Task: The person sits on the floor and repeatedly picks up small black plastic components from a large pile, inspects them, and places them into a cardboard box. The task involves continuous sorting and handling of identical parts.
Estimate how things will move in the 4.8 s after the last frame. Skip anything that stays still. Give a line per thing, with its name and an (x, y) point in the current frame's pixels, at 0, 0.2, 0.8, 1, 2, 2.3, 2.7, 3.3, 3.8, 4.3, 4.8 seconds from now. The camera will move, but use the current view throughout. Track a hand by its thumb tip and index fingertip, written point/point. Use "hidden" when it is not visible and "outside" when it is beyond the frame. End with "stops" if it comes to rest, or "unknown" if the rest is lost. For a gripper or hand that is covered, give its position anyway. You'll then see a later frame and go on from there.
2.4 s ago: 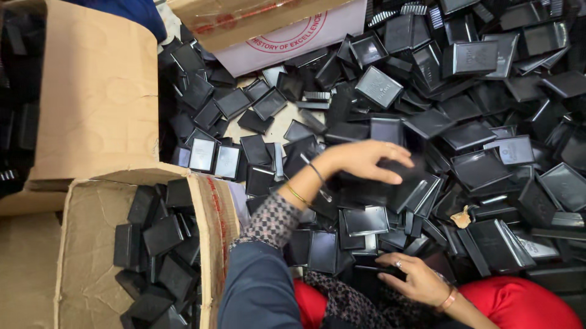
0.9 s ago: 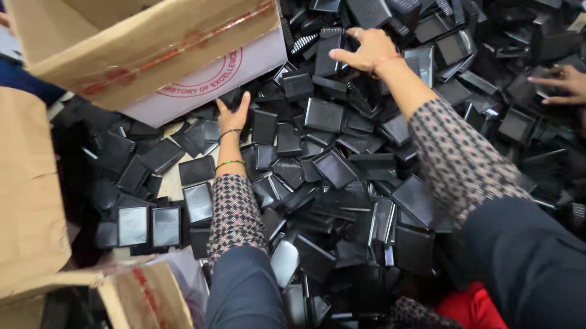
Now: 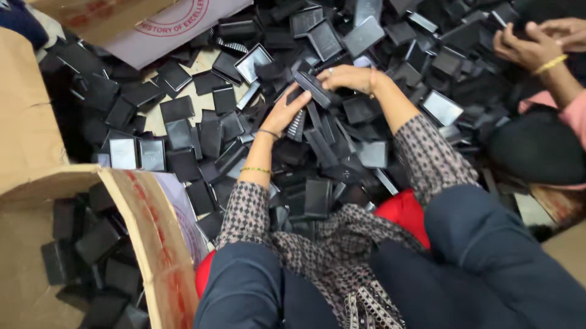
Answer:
black plastic case with ribbed edge: (313, 89) (335, 116) (310, 183) (293, 214) (316, 224) (296, 179) hidden hidden hidden hidden hidden
black plastic case lid: hidden hidden hidden hidden (333, 174) (346, 172) (313, 184) (314, 196) (310, 203) (275, 235) (127, 267)
left hand: (309, 94)/(307, 81) (335, 130)/(316, 102) (298, 169)/(293, 162) (293, 198)/(272, 189) (310, 186)/(321, 190) (319, 182)/(309, 175) (310, 193)/(310, 188) (269, 183)/(299, 167) (279, 189)/(296, 170) (284, 247)/(273, 217) (253, 243)/(204, 217)
right hand: (319, 87)/(309, 82) (347, 118)/(338, 94) (327, 194)/(328, 170) (300, 229)/(296, 209) (344, 191)/(357, 180) (355, 181)/(357, 173) (325, 205)/(340, 172) (318, 226)/(321, 192) (313, 235)/(315, 199) (296, 245)/(292, 233) (344, 150)/(342, 147)

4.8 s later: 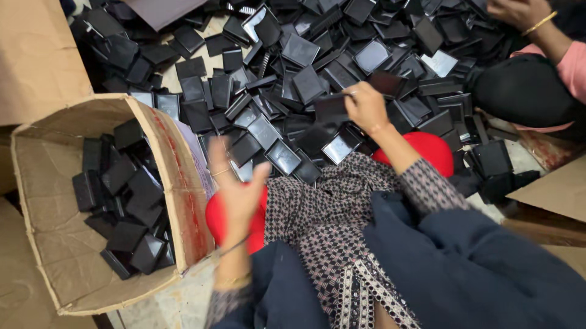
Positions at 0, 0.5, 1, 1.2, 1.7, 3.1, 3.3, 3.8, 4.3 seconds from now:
black plastic case tray: (331, 108) (269, 158) (306, 166) (302, 173) (303, 173) (215, 192) (270, 194) (297, 161) (287, 174)
black plastic case cover: hidden hidden (300, 133) (302, 137) (298, 151) hidden hidden hidden hidden
black plastic case cover: hidden hidden hidden hidden hidden (273, 155) (286, 137) (314, 132) (295, 154)
left hand: (260, 169)/(217, 143) (253, 142)/(244, 140) (289, 134)/(303, 133) (288, 134)/(297, 131) (252, 137)/(282, 128) (193, 179)/(191, 175) (252, 165)/(261, 166) (282, 130)/(295, 128) (254, 136)/(282, 128)
right hand: (344, 100)/(342, 97) (322, 159)/(331, 152) (325, 134)/(325, 131) (313, 158)/(316, 127) (303, 175)/(300, 149) (280, 167)/(277, 163) (295, 147)/(293, 145) (313, 154)/(316, 124) (304, 177)/(301, 150)

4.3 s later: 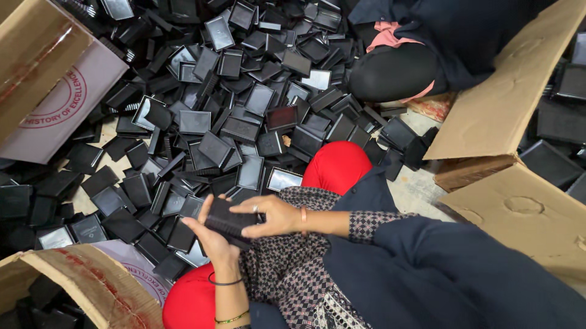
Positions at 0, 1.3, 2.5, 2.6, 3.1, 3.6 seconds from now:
black plastic case cover: (231, 217) (159, 319) hidden hidden hidden hidden
black plastic case tray: hidden hidden (210, 237) (225, 232) (235, 236) hidden
black plastic case lid: hidden hidden (225, 189) (236, 175) (226, 208) (250, 221)
left hand: (183, 221)/(210, 197) (176, 296)/(150, 318) (185, 220)/(191, 218) (197, 214)/(206, 211) (195, 219)/(208, 209) (213, 215)/(232, 202)
right hand: (247, 235)/(233, 211) (236, 242)/(218, 226) (237, 198)/(229, 188) (236, 188)/(234, 177) (237, 230)/(227, 196) (260, 239)/(250, 213)

